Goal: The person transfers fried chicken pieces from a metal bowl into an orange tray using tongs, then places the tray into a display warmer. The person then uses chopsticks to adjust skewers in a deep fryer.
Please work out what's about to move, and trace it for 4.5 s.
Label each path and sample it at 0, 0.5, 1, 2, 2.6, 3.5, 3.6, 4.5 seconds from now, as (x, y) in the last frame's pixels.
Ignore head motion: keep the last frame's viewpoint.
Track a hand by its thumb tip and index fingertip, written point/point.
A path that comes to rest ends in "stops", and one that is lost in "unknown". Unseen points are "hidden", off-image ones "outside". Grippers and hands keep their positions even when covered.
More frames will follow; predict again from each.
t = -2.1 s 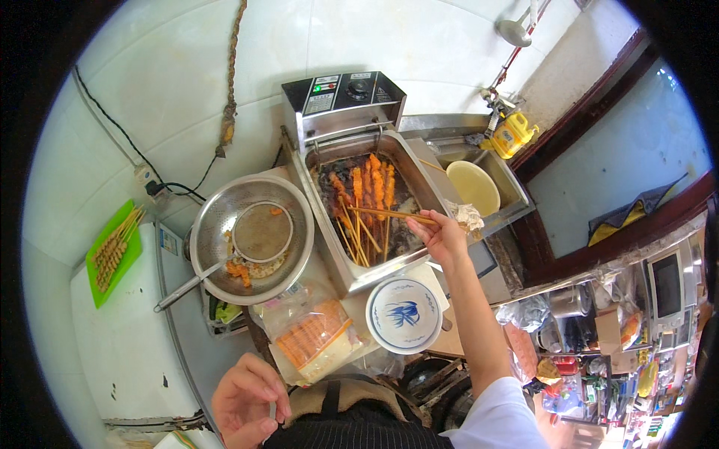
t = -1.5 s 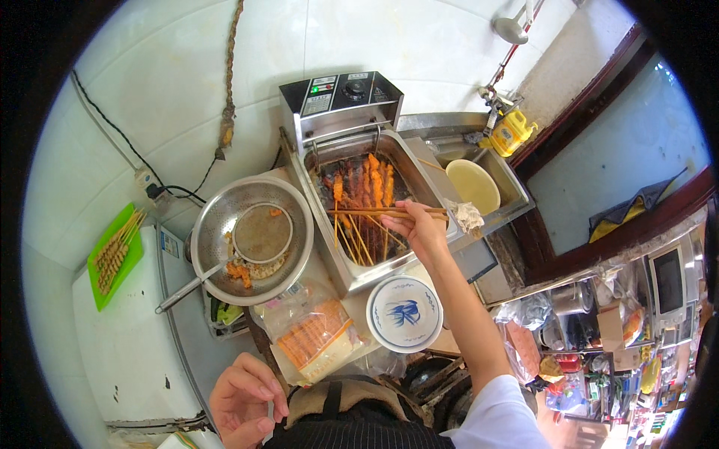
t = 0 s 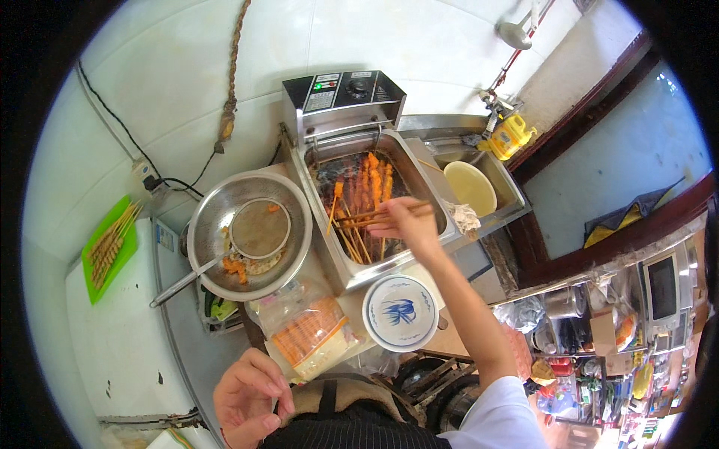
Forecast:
wooden chopsticks: (382, 216) (383, 200) (399, 200) (394, 227) (401, 210) (410, 187) (403, 187) (414, 206)
bunch of frying meat skewers: (365, 196) (364, 195) (366, 196) (369, 194) (352, 200) (368, 182) stops
left hand: (279, 419)/(270, 387) (278, 425)/(267, 393) (285, 422)/(276, 390) (264, 400)/(259, 370) (268, 354)/(279, 327) (272, 329)/(274, 307) (277, 331)/(279, 309) (338, 334)/(337, 315)
right hand: (391, 201)/(382, 208) (406, 190)/(396, 192) (413, 186)/(405, 191) (384, 213)/(388, 224) (373, 189)/(372, 195) (408, 168)/(408, 187) (398, 172)/(399, 190) (406, 193)/(406, 207)

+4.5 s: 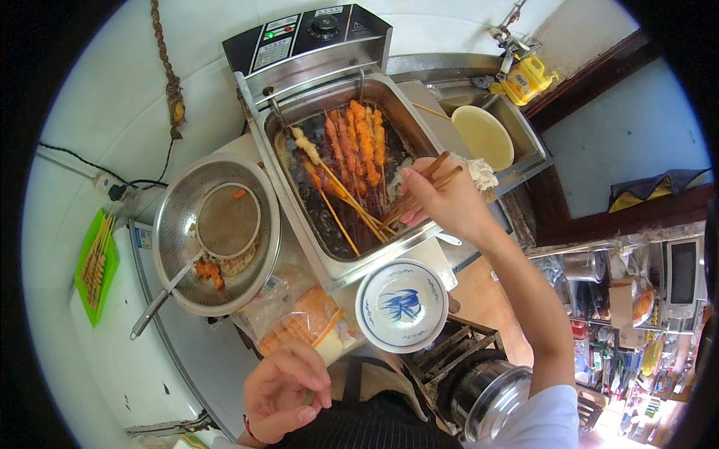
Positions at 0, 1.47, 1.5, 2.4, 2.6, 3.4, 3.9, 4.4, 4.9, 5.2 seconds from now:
wooden chopsticks: (418, 191) (361, 204) (364, 201) (343, 115) (359, 116) (388, 98) (396, 96) (394, 132) (407, 126) (394, 129)
bunch of frying meat skewers: (351, 159) (339, 171) (337, 171) (332, 173) (339, 167) (343, 162) (340, 162) (341, 165) stops
left hand: (312, 415)/(312, 382) outside/(292, 427) outside/(289, 427) (267, 443)/(265, 412) (261, 440)/(256, 408) (259, 434)/(258, 401) (248, 426)/(247, 392) (260, 433)/(261, 402) (255, 444)/(255, 413) (254, 447)/(250, 416)
right hand: (405, 173)/(406, 191) (369, 165)/(362, 181) (372, 166)/(365, 182) (343, 97)/(348, 110) (360, 102)/(366, 111) (391, 83)/(393, 93) (397, 79)/(398, 95) (388, 114)/(393, 125) (409, 104)/(409, 118) (395, 106)/(398, 116)

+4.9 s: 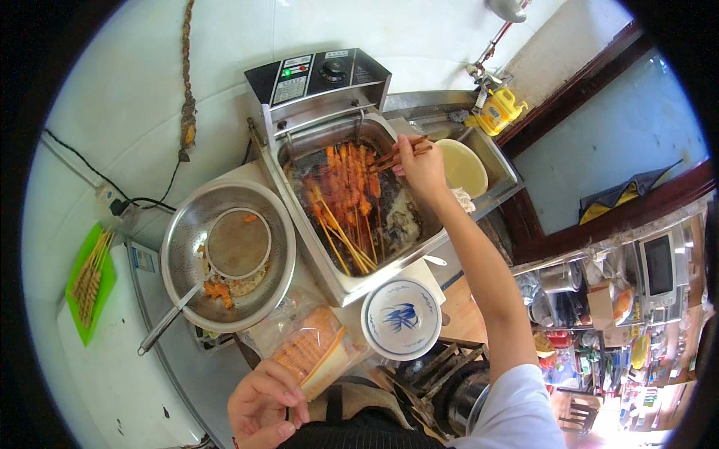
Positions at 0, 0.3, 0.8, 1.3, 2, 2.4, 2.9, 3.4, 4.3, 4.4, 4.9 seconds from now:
wooden chopsticks: (400, 156) (389, 158) (396, 193) (397, 199) (362, 156) (347, 166) (231, 298) (204, 399) hidden hidden hidden
bunch of frying meat skewers: (348, 189) (348, 190) (341, 193) (343, 194) (337, 195) (336, 207) (336, 207) hidden hidden hidden hidden
stack of plastic trays with white top: outside outside outside outside outside outside outside outside (127, 412) (119, 391) (108, 373)
left hand: (293, 427)/(289, 398) (291, 432)/(284, 401) (276, 439)/(272, 410) outside/(273, 418) (241, 439)/(239, 413) (239, 435)/(237, 411) outside outside outside outside outside
right hand: (400, 137)/(399, 149) (388, 139)/(389, 148) (395, 173)/(394, 190) (403, 174)/(401, 189) (362, 140)/(365, 151) (343, 151)/(347, 158) (277, 287)/(266, 284) (198, 443)/(192, 437) (126, 391)/(118, 378) (116, 366)/(111, 356) (102, 352)/(103, 344)

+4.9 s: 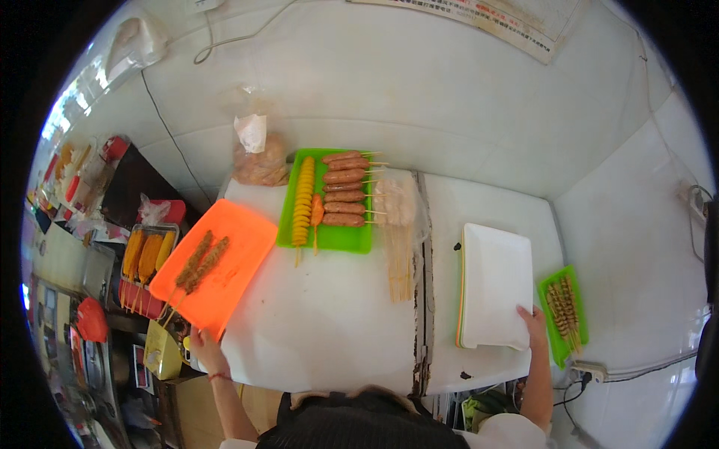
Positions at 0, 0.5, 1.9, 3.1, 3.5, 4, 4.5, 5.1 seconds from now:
stack of plastic trays with white top: (495, 286) (495, 303) hidden hidden hidden hidden hidden hidden
orange tray with two skewers: (215, 267) (270, 233) (418, 150) hidden hidden hidden hidden hidden
left hand: (205, 326)/(202, 316) (211, 319)/(214, 303) (323, 345)/(333, 344) (124, 446)/(129, 447) unknown
right hand: (520, 308)/(520, 305) (520, 316)/(519, 312) (287, 287)/(284, 298) (119, 396)/(123, 394) (121, 398)/(129, 398) (101, 399)/(105, 397) (100, 409)/(104, 407) unknown

